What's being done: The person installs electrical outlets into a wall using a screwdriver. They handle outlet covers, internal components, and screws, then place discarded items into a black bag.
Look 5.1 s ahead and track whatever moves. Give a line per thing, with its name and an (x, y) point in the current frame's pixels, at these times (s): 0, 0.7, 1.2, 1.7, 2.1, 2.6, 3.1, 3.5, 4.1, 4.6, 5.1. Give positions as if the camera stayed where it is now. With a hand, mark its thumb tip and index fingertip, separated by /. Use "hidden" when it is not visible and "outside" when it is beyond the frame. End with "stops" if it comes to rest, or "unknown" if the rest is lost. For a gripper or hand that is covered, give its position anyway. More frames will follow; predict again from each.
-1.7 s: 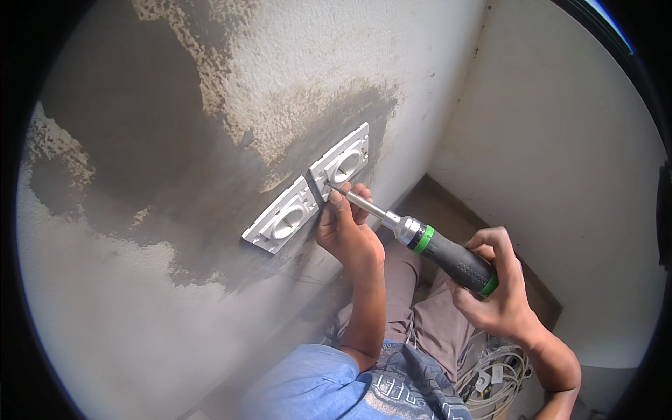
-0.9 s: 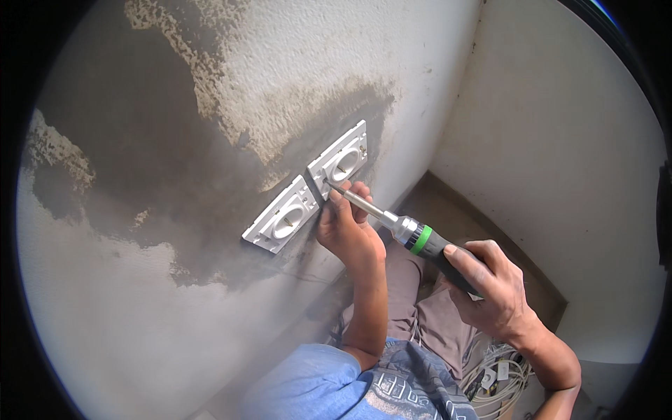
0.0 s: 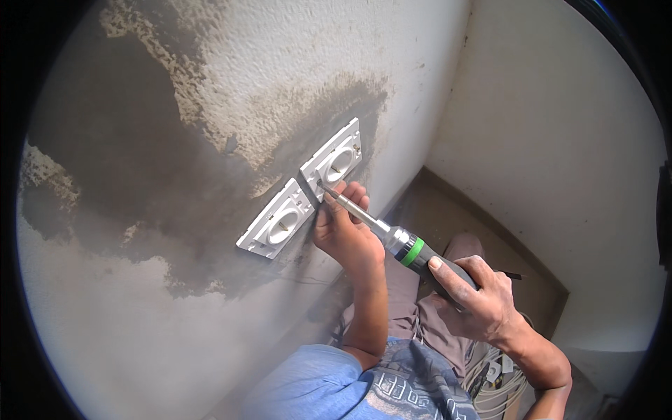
green and black ratchet screwdriver: (405, 246) (450, 254) (455, 233) (431, 214) (430, 213) (435, 212) (438, 211) (441, 205) (444, 211) (441, 213) (446, 205)
left hand: (327, 191)/(341, 184) (330, 191)/(341, 182) (402, 196)/(409, 178) (380, 175)/(378, 157) (380, 173)/(379, 157) (378, 167)/(378, 149) (372, 161)/(372, 142) (374, 160)/(374, 141) (378, 170)/(417, 175) (375, 171)/(413, 179) (379, 164)/(417, 170)
right hand: (438, 297)/(432, 260) (490, 294)/(488, 258) (472, 284)/(486, 249) (458, 265)/(467, 226) (469, 255)/(463, 224) (480, 250)/(468, 221) (486, 248)/(471, 221) (475, 254)/(481, 216) (476, 256)/(500, 199) (500, 227)/(470, 219) (505, 218)/(479, 213)

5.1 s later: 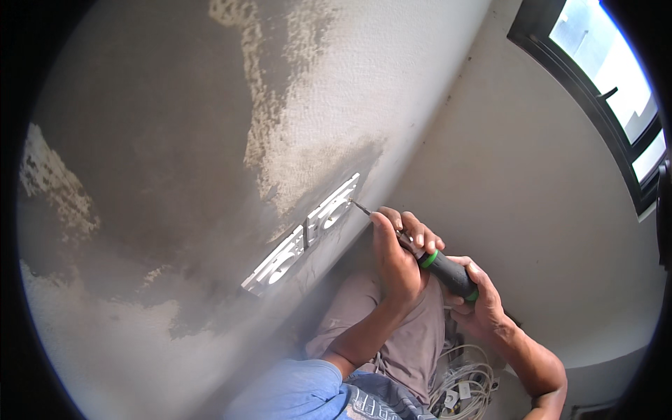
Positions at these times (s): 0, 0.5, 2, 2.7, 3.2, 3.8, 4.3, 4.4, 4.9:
left hand: (366, 214)/(399, 223) (365, 217)/(397, 224) (358, 216)/(393, 231) (373, 228)/(410, 233) (391, 220)/(410, 233) (357, 218)/(390, 212) (355, 221)/(376, 203) (354, 220)/(375, 202) (362, 224)/(403, 213)
right hand: (470, 265)/(446, 260) (468, 290)/(461, 259) (446, 306)/(450, 271) (441, 311)/(443, 268) (448, 300)/(446, 268) (435, 295)/(444, 264) (429, 296)/(440, 264) (428, 295)/(438, 263) (433, 304)/(438, 266)

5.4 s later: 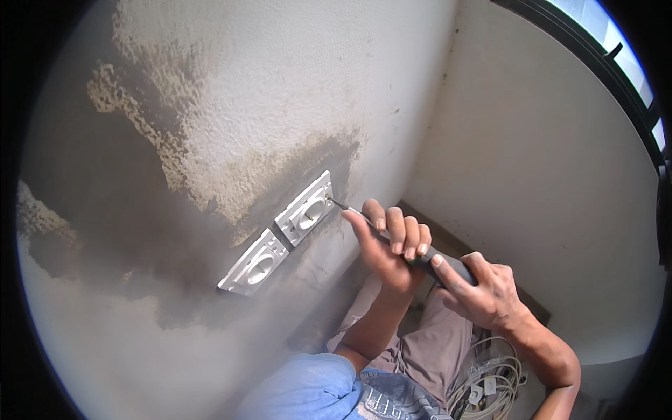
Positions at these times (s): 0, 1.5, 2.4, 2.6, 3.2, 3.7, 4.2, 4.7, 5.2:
small brass screw: (329, 197) (336, 195) (337, 197) (332, 196) (328, 197) (329, 198) (337, 203) (346, 206) (369, 224)
left hand: (342, 214)/(380, 228) (407, 193)/(404, 235) (418, 239)/(437, 245) (434, 248)/(431, 239) (421, 256)/(417, 231) (402, 255)/(400, 219) (400, 257)/(404, 217) (411, 269)/(413, 216) (403, 270)/(413, 220)
right hand: (445, 297)/(446, 254) (471, 271)/(457, 256) (452, 286)/(454, 267) (452, 290)/(479, 239) (471, 289)/(464, 264) (451, 284)/(459, 268) (439, 292)/(461, 266) (425, 300)/(449, 276) (428, 306)/(452, 288)

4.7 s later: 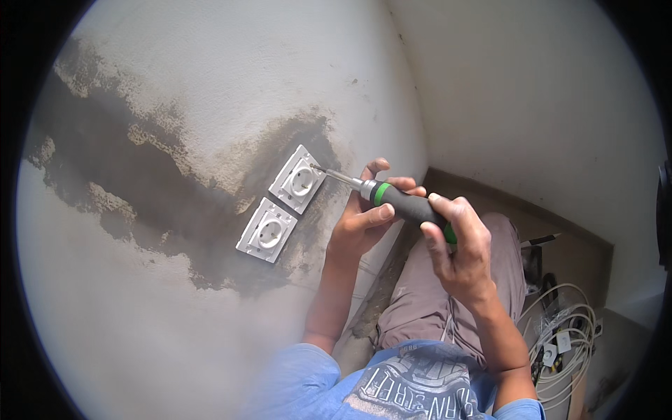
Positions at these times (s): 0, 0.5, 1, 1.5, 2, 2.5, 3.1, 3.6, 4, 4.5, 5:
green and black ratchet screwdriver: (378, 192) (374, 193) (376, 187) (381, 194) (395, 180) (394, 184) (400, 183) (401, 181) (402, 176) (413, 206) (397, 194)
left hand: (387, 203)/(388, 161) (376, 203)/(385, 163) (370, 190)/(384, 163) (373, 185)/(380, 161) (356, 146)/(374, 168) (356, 151)/(375, 172) (368, 144)/(382, 167) (385, 164)/(408, 173) (384, 167)/(395, 166) (365, 180)/(395, 167) (355, 170)/(384, 171)
right hand: (420, 234)/(431, 202) (418, 236)/(426, 208) (429, 229)/(417, 219) (425, 229)/(418, 199) (456, 214)/(430, 188) (445, 214)/(439, 191) (458, 206)/(430, 197) (457, 214)/(434, 200) (466, 214)/(443, 180) (445, 247)/(451, 210) (435, 220)/(434, 202)

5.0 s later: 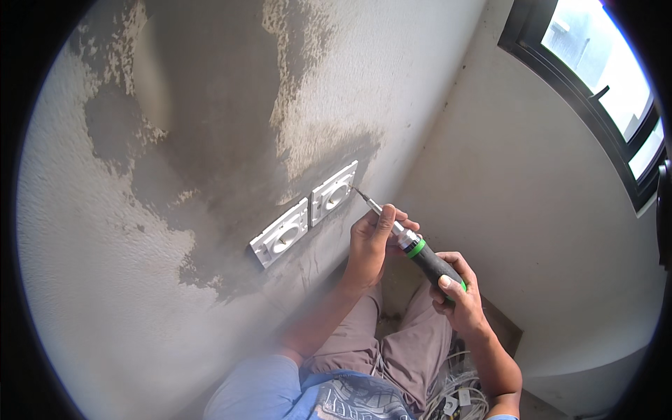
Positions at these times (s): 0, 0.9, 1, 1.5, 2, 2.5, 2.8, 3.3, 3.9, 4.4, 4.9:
green and black ratchet screwdriver: (413, 245) (413, 245) (414, 246) (412, 248) (410, 249) (415, 244) (417, 237) (414, 237) (396, 245) stops
left hand: (387, 208)/(404, 219) (389, 188)/(399, 221) (387, 189)/(392, 226) (404, 193)/(404, 227) (391, 195)/(405, 217) (413, 202)/(414, 227) (399, 198)/(419, 215) (423, 237)/(421, 212) (414, 256)/(417, 223) (411, 256)/(410, 219) (406, 252)/(407, 216)
right hand: (442, 278)/(435, 261) (438, 285)/(446, 251) (444, 288)/(446, 254) (442, 286)/(437, 265) (440, 286)/(438, 265) (441, 281)/(442, 268) (460, 268)/(458, 261) (451, 272)/(457, 257) (425, 290)/(444, 280) (426, 295)/(447, 274) (427, 293)/(441, 268)

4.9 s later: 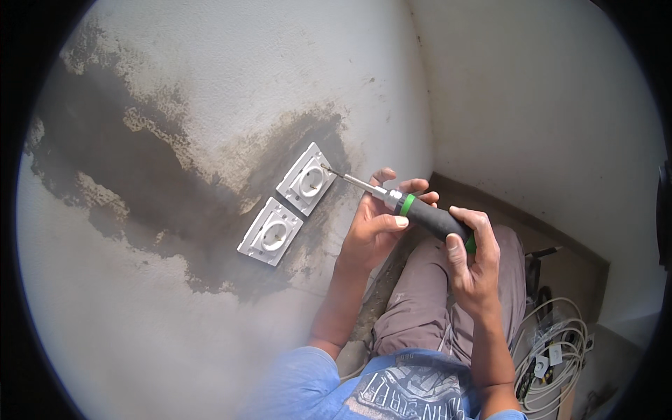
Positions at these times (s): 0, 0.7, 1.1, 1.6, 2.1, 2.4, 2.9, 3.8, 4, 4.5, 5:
green and black ratchet screwdriver: (403, 204) (378, 335) (388, 318) (405, 276) (444, 275) (441, 280) (427, 321) (488, 373) stops
small brass screw: (326, 167) (323, 168) (350, 175) (416, 220) (545, 241) hidden hidden hidden hidden hidden hidden
large black plastic bag: hidden hidden hidden hidden outside outside outside outside outside (539, 415) (564, 405)
left hand: (402, 214)/(398, 173) (384, 305)/(384, 320) (384, 293)/(386, 312) (411, 249)/(411, 238) (493, 244)/(494, 250) (477, 241)/(473, 257) (482, 307)/(480, 314) (501, 332)/(497, 337) (525, 367)/(516, 378) (582, 354)/(585, 358) (528, 408)/(529, 404)
right hand: (444, 254)/(453, 220) (327, 168)/(337, 176) (357, 181)/(358, 174) (428, 227)/(428, 220) (557, 247)/(559, 242) (565, 307)/(573, 296) (472, 347)/(472, 338) outside outside outside outside/(522, 419)

